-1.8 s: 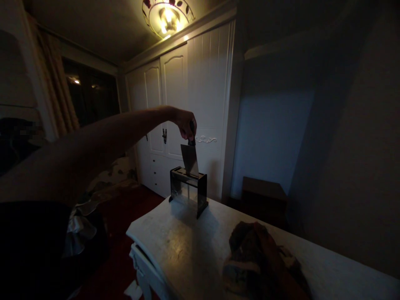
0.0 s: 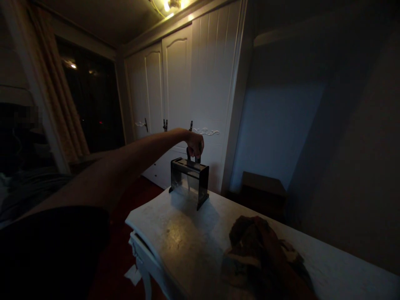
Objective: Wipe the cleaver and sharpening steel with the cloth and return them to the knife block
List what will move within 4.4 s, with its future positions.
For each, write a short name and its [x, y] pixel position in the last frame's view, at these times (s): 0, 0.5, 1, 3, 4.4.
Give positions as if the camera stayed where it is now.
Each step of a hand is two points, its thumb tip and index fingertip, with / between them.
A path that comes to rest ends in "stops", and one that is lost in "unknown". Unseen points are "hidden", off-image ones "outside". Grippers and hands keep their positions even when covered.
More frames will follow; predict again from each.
sharpening steel with black handle: [189, 163] [189, 163] [189, 163] [231, 172] [265, 220]
gray-brown patterned cloth: [258, 254] [258, 254] hidden hidden [267, 261]
left hand: [197, 160]/[198, 157] [196, 167]/[197, 164] [203, 148]/[197, 152] [205, 142]/[203, 148] [238, 225]/[236, 219]

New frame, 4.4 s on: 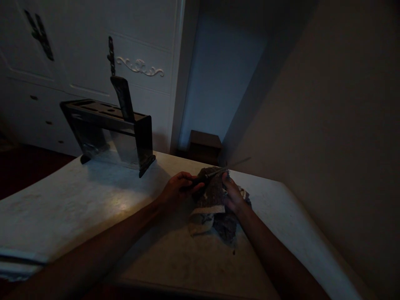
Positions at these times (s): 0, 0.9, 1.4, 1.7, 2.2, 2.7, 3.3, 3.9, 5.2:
sharpening steel with black handle: [219, 172] [221, 174] [222, 176] [215, 177] [204, 175] [203, 174] [219, 170] [224, 181] [234, 194]
gray-brown patterned cloth: [217, 205] [216, 204] [214, 204] [218, 198] [225, 195] [228, 193] [218, 202] [217, 207] [216, 211]
left hand: [192, 183]/[190, 178] [199, 187]/[200, 186] [201, 183]/[198, 192] [197, 185]/[195, 190] [182, 179]/[183, 176] [184, 178]/[183, 176] [193, 181]/[191, 186] [194, 190]/[194, 186] [200, 191]/[196, 198]
right hand: [224, 174]/[217, 176] [213, 174]/[212, 174] [219, 173]/[216, 175] [227, 169]/[225, 172] [236, 168]/[232, 168] [244, 167]/[233, 168] [217, 177]/[213, 177] [205, 189]/[204, 182] [211, 187]/[209, 184]

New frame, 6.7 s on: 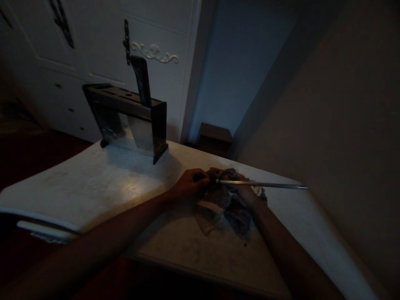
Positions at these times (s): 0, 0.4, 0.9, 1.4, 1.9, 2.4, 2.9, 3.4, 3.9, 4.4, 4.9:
sharpening steel with black handle: [244, 183] [245, 184] [246, 193] [248, 183] [237, 163] [239, 164] [242, 175] [247, 183] [248, 189] [245, 183] [234, 164]
left hand: [211, 181]/[208, 181] [211, 182]/[208, 180] [212, 185]/[208, 184] [212, 181]/[208, 180] [209, 173]/[204, 172] [209, 176]/[209, 168] [209, 181]/[208, 173] [210, 186]/[209, 178] [210, 188]/[209, 179] [209, 184]/[207, 176] [205, 174]/[201, 169]
right hand: [223, 181]/[222, 178] [222, 179]/[220, 177] [222, 180]/[217, 176] [221, 181]/[220, 179] [221, 181]/[218, 176] [218, 180]/[217, 174] [217, 181]/[216, 176] [220, 182]/[216, 176] [220, 180]/[220, 179] [221, 179]/[220, 177] [225, 173]/[222, 171]

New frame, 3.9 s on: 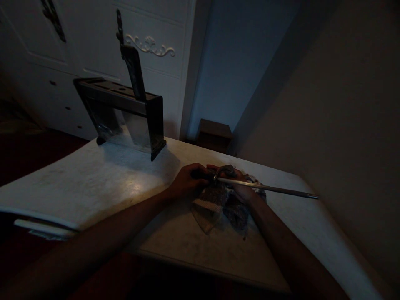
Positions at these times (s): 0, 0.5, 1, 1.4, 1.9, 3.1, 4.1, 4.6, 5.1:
sharpening steel with black handle: [246, 183] [243, 178] [232, 160] [227, 153] [221, 147] [213, 160] [228, 164] [235, 169] [236, 167]
gray-brown patterned cloth: [224, 200] [225, 198] [223, 196] [224, 195] [223, 196] [244, 183] [228, 194] [228, 198] [228, 198]
left hand: [209, 183]/[207, 175] [208, 179]/[205, 172] [203, 169]/[199, 164] [201, 166]/[198, 162] [200, 163]/[196, 162] [190, 164]/[190, 159] [202, 169]/[200, 169] [204, 173]/[202, 173] [207, 175]/[205, 174]
right hand: [219, 176]/[219, 174] [219, 175]/[218, 172] [223, 168]/[221, 166] [223, 166]/[220, 166] [221, 167]/[219, 167] [259, 155]/[250, 155] [224, 166]/[224, 161] [218, 175]/[222, 165] [222, 168]/[226, 164]

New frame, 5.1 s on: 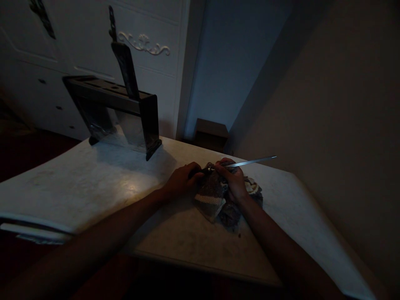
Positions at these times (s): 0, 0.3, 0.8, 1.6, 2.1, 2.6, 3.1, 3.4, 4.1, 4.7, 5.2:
sharpening steel with black handle: [231, 166] [229, 164] [217, 164] [215, 161] [216, 150] [218, 148] [223, 155] [221, 143] [231, 155] [233, 156] [228, 151]
gray-brown patterned cloth: [223, 196] [223, 194] [225, 192] [237, 184] [235, 184] [215, 191] [216, 195] [215, 196] [214, 195] [216, 193] [220, 196]
left hand: [203, 174]/[201, 173] [203, 172]/[200, 170] [192, 170]/[192, 166] [196, 156]/[190, 168] [194, 155]/[192, 163] [205, 160]/[200, 165] [207, 168]/[204, 167] [206, 171]/[205, 167] [206, 172]/[192, 167] [207, 171]/[202, 169] [212, 183]/[212, 174]
right hand: [217, 166]/[222, 162] [221, 163]/[224, 161] [227, 160]/[230, 158] [250, 155]/[249, 158] [246, 155]/[239, 156] [225, 156]/[212, 160] [218, 162]/[207, 164] [203, 180]/[202, 167] [208, 166]/[208, 160] [216, 164]/[217, 163] unknown

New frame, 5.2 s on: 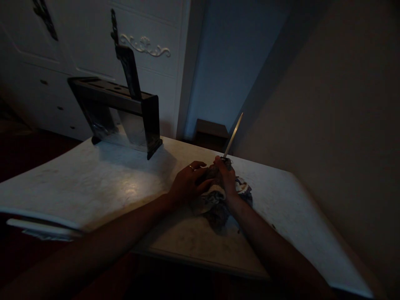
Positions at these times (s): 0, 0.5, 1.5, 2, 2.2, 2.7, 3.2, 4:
sharpening steel with black handle: [227, 150] [232, 152] [227, 152] [224, 149] [229, 152] [231, 155] [225, 156] [222, 161]
left hand: [211, 181]/[212, 172] [216, 189]/[220, 184] [210, 190]/[218, 172] [210, 182]/[211, 182] [216, 188]/[212, 180] [214, 180]/[211, 168] [211, 173]/[210, 174] [201, 164]/[198, 167]

